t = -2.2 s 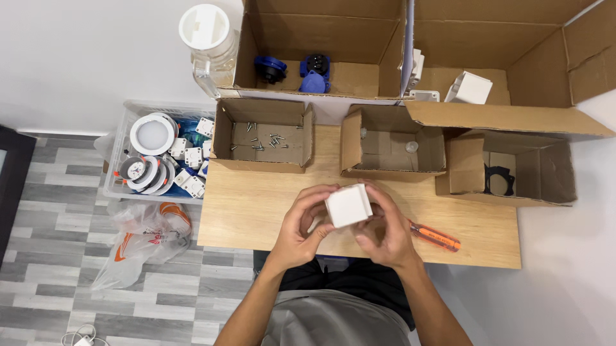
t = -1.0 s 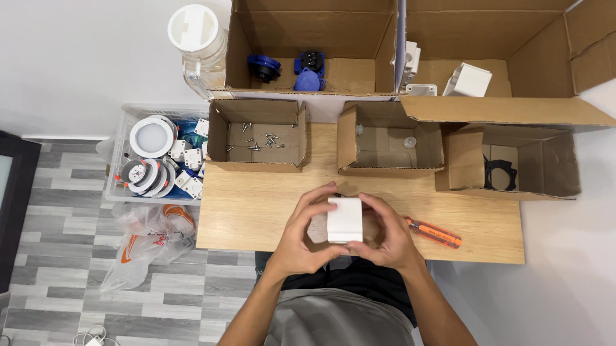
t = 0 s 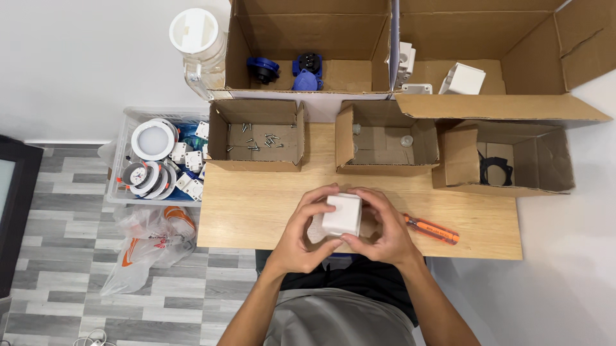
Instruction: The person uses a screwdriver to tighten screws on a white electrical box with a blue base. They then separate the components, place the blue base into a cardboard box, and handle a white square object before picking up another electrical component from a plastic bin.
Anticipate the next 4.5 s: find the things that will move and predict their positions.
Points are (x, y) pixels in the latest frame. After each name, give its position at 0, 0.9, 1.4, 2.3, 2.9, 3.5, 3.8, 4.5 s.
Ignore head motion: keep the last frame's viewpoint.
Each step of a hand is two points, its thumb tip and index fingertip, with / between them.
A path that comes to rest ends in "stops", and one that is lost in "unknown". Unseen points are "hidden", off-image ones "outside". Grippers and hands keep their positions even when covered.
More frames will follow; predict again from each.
white square plastic housing: (342, 214) (341, 214) (345, 210) (339, 211) (467, 112) (494, 62) (507, 69) (507, 69)
left hand: (344, 239)/(337, 211) (344, 235)/(323, 219) (337, 229)/(322, 204) (337, 233)/(327, 213) (340, 235)/(339, 225) (349, 302)/(359, 281) (345, 300)/(356, 289) (340, 293)/(353, 285)
right hand: (343, 235)/(358, 191) (341, 230)/(352, 193) (342, 241)/(352, 202) (348, 242)/(355, 197) (451, 148)/(510, 93) (499, 61)/(508, 20) (469, 64)/(487, 25) (309, 228)/(305, 203)

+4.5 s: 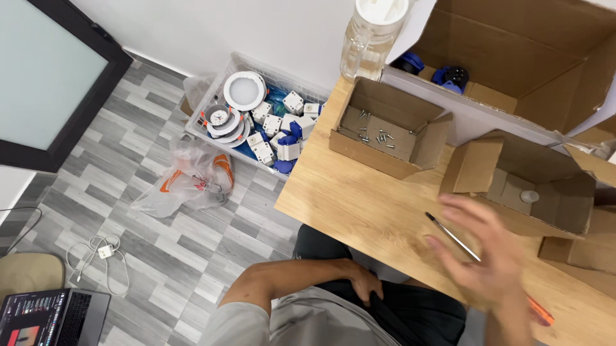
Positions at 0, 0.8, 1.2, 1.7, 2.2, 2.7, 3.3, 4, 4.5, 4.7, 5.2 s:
white electrical box with blue base: (301, 128) (301, 128) (301, 128) (301, 128) (301, 128) (244, 99) (436, 271) (459, 267) (465, 265) (457, 264) (460, 263)
left hand: (369, 307)/(380, 305) (385, 294)/(383, 287) (353, 285)/(356, 275) (274, 138)/(264, 133) (294, 150)/(289, 132) (249, 112)/(242, 89) (422, 291)/(432, 247) (441, 287)/(443, 245) (442, 285)/(443, 242) stops
right hand: (426, 236)/(444, 211) (375, 245)/(387, 212) (376, 244)/(384, 214) (374, 239)/(378, 215) (377, 236)/(380, 215) (381, 242)/(383, 220) (459, 294)/(468, 276) (456, 268)/(457, 266) (449, 275)/(454, 254) (455, 270)/(445, 266) (458, 272)/(448, 266)

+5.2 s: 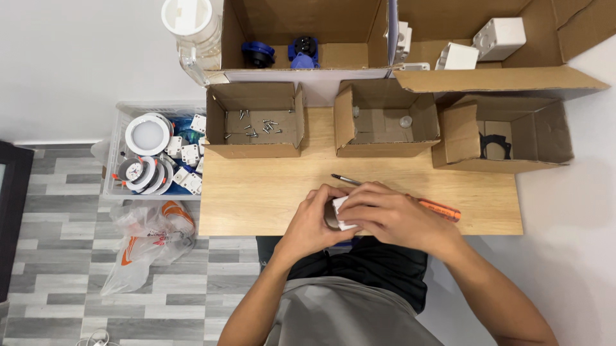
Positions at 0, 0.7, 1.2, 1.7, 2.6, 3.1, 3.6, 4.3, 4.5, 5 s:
white electrical box with blue base: (345, 212) (353, 216) (352, 216) (351, 214) (349, 216) (356, 213) stops
small white threaded plug: hidden hidden hidden hidden hidden (384, 206) (391, 188) (402, 158) (401, 147) (372, 137)
left hand: (356, 232)/(343, 197) (357, 233)/(342, 200) (356, 236)/(343, 200) (356, 236)/(342, 201) (357, 234)/(343, 201) (357, 234)/(343, 203) (359, 234)/(345, 202) (360, 234)/(351, 199) (364, 235)/(358, 196) (365, 233)/(366, 197)
right hand: (348, 220)/(336, 221) (350, 224)/(334, 211) (345, 226)/(334, 210) (346, 229)/(334, 210) (356, 217)/(334, 224) (387, 216)/(380, 196) (388, 199)/(400, 185) (403, 169)/(416, 152) (407, 156)/(417, 137) (426, 176)/(440, 158)

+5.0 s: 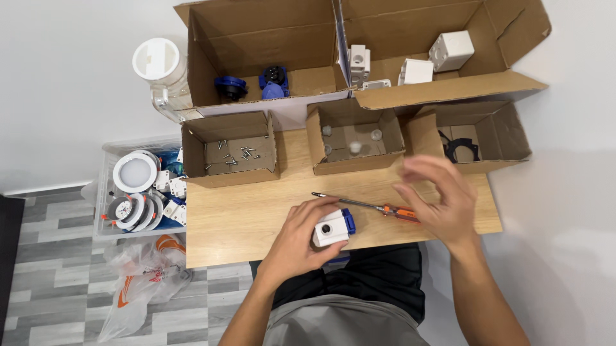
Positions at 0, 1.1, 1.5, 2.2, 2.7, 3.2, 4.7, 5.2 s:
white electrical box with blue base: (333, 227) (319, 215) stops
orange-handled screwdriver: (379, 209) (428, 229) (420, 233) (420, 232) (419, 231) (416, 225) stops
left hand: (344, 245)/(340, 209) (338, 231)/(330, 210) stops
right hand: (394, 183)/(402, 165) (466, 233)/(465, 225) (454, 237)/(454, 227) (457, 234)/(455, 227) (453, 223)/(447, 230) (443, 239)/(444, 231) (454, 231)/(449, 221) (448, 215)/(435, 225)

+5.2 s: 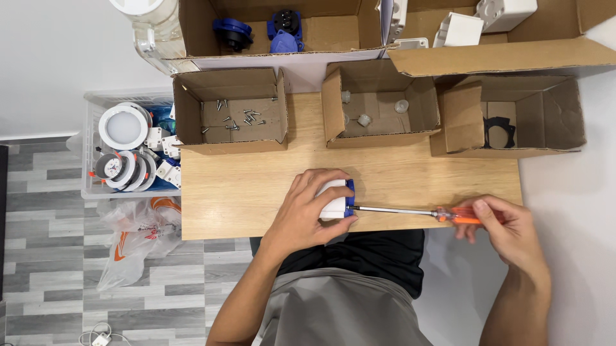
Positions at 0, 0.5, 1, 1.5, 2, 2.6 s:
right hand: (475, 204)/(458, 211) (474, 222)/(481, 209) (473, 214)/(464, 206) (463, 233)/(467, 203) (469, 232)/(478, 213) (475, 233)/(484, 232)

